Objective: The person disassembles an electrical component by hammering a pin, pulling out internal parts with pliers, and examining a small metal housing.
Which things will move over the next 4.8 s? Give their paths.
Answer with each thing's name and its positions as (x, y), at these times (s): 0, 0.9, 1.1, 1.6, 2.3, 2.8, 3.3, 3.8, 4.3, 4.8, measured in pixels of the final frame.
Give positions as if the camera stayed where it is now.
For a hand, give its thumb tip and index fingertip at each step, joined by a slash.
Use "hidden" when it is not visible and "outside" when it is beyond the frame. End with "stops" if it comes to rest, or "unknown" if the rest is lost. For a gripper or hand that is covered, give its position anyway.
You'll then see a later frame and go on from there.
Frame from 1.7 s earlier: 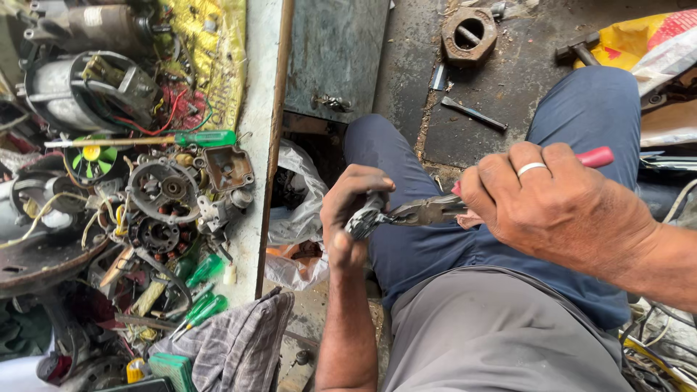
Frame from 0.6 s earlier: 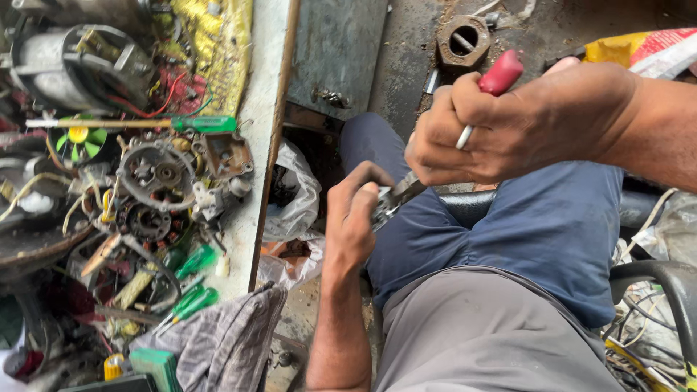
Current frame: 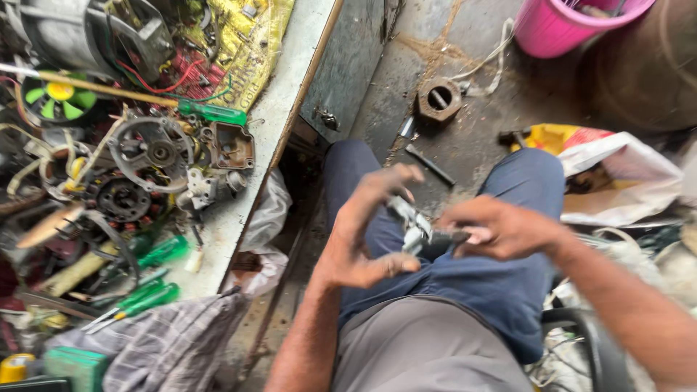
red-handled pliers: (457, 234) hidden hidden (456, 260) (452, 257) (454, 220) (448, 207) (448, 207) (408, 232) (404, 243)
small grey metal housing: (413, 228) (437, 234) (438, 232) (436, 236) (389, 205) (381, 195) (388, 192) (396, 191) (359, 219) (352, 228)
left hand: (416, 260)/(388, 159) (455, 249)/(423, 210) (452, 244)/(423, 209) (444, 255)/(426, 211) (387, 204)/(408, 201) (375, 189)/(389, 188) (388, 187)/(386, 190) (401, 194)/(392, 185) (368, 207)/(352, 199) (370, 229)/(344, 207)
right hand: (459, 255)/(444, 228) (451, 266)/(431, 244) (440, 265)/(425, 242) (465, 287)/(448, 274) (463, 289)/(424, 267) (449, 251)/(440, 223) (453, 211)/(458, 171) (447, 211)/(462, 176) (414, 242)/(414, 216) (414, 259)/(410, 240)

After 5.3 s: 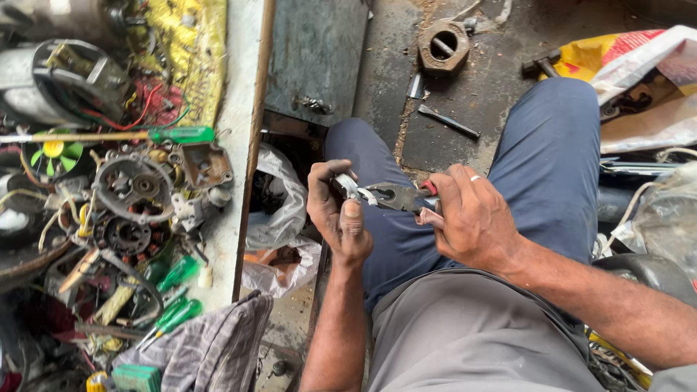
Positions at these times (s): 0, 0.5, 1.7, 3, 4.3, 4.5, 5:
red-handled pliers: (421, 203) (420, 220) (431, 178) (438, 190) (449, 212) stops
small grey metal housing: (348, 189) (351, 212) (370, 175) (373, 174) (364, 184) (368, 185) (374, 185)
small curved metal piece: (369, 197) (367, 206) hidden hidden (409, 185) stops
left hand: (350, 198)/(343, 160) (355, 226)/(345, 192) (344, 151)/(363, 164) (372, 164)/(375, 169) (327, 165)/(365, 171) (330, 165)/(371, 169) (366, 191)/(389, 167)
right hand: (419, 211)/(431, 183) (428, 235)/(428, 212) (429, 189)/(434, 142) (437, 203)/(446, 181) (468, 250)/(445, 231) (465, 251)/(445, 231) (463, 256)/(439, 237)

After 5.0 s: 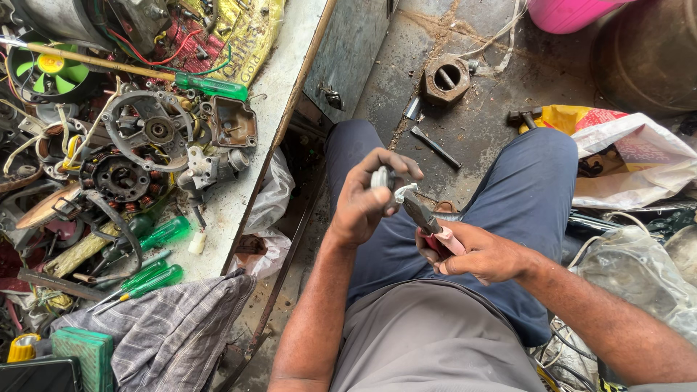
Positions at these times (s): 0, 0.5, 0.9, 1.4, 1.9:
small grey metal housing: (381, 182) (384, 191) (364, 180) (364, 190) (369, 192)
small curved metal piece: (404, 193) (408, 191) (389, 180) (380, 188) (390, 190)
left hand: (375, 185)/(397, 170) (407, 209)/(411, 185) (371, 184)/(382, 174) (360, 188)/(377, 174) (369, 194)/(384, 181)
right hand: (442, 270)/(422, 249) (444, 268)/(419, 247) (437, 274)/(409, 241) (434, 275)/(407, 238) (438, 274)/(413, 237)

